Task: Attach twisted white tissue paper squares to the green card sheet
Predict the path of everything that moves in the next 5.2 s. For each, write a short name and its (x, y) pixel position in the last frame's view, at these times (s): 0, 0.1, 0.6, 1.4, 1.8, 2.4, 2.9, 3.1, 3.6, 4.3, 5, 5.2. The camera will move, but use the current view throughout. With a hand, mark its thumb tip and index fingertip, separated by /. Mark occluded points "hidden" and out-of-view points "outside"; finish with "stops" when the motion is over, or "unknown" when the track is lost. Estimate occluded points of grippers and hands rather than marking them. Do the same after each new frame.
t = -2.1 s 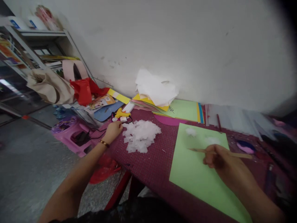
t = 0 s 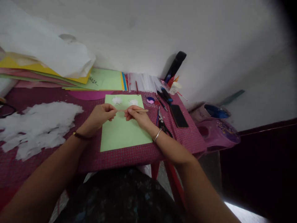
pointed wooden stick: (134, 111) (133, 111) (135, 111) (136, 112) (137, 112) (140, 108) (136, 112) (136, 114) (140, 110) stops
left hand: (116, 113)/(115, 114) (116, 113)/(116, 114) (117, 111)/(117, 112) (118, 115)/(118, 118) (119, 115)/(119, 118) (112, 111)/(112, 113) (119, 115)/(117, 119) (118, 117)/(118, 120) (116, 112)/(116, 114) (122, 115)/(123, 117) (120, 116)/(122, 119) (120, 117)/(119, 121)

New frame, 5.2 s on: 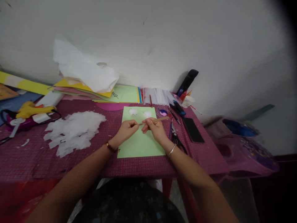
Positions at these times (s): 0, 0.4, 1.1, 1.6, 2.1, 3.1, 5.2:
pointed wooden stick: (155, 121) (154, 120) (152, 123) (159, 118) (155, 120) (152, 123) (116, 130)
yellow hot glue gun: (32, 110) (32, 110) (32, 110) (32, 110) (32, 110) (32, 110) (1, 105)
left hand: (137, 126)/(136, 130) (137, 126)/(137, 130) (137, 127)/(136, 131) (130, 118)/(130, 120) (139, 125)/(141, 127) (137, 121)/(135, 126) (9, 123)/(15, 131)
right hand: (147, 119)/(143, 123) (147, 119)/(144, 123) (143, 123)/(140, 126) (155, 114)/(151, 117) (148, 118)/(145, 121) (143, 122)/(142, 124) (31, 109)/(31, 105)

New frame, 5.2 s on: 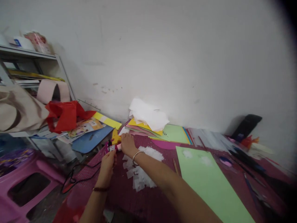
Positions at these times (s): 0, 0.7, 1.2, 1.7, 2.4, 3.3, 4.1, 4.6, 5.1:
yellow hot glue gun: (116, 137) (245, 151) (226, 167) (223, 184) (222, 187) (222, 182) (218, 178) stops
right hand: (124, 140)/(123, 137) (228, 160)/(226, 154) (225, 181)/(219, 179) (222, 198)/(222, 197) (219, 200)/(223, 200) (218, 194)/(226, 197) (216, 190)/(220, 191) (215, 190)/(222, 191) (212, 188)/(213, 184)

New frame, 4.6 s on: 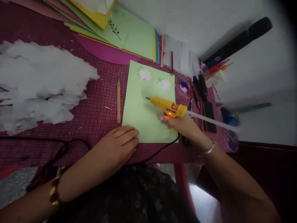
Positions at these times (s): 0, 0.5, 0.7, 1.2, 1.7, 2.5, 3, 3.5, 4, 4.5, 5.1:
right hand: (157, 117)/(164, 117) (156, 115)/(158, 111) (158, 116)/(160, 114) (158, 115)/(158, 109) (159, 114)/(159, 109) (158, 115)/(161, 111) (158, 117)/(161, 114) (159, 115)/(163, 114) stops

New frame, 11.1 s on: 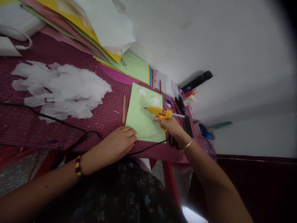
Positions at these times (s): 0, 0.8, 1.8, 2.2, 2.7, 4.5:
left hand: (135, 144)/(136, 144) (135, 144)/(136, 144) (129, 141)/(130, 140) (128, 139)/(131, 139) stops

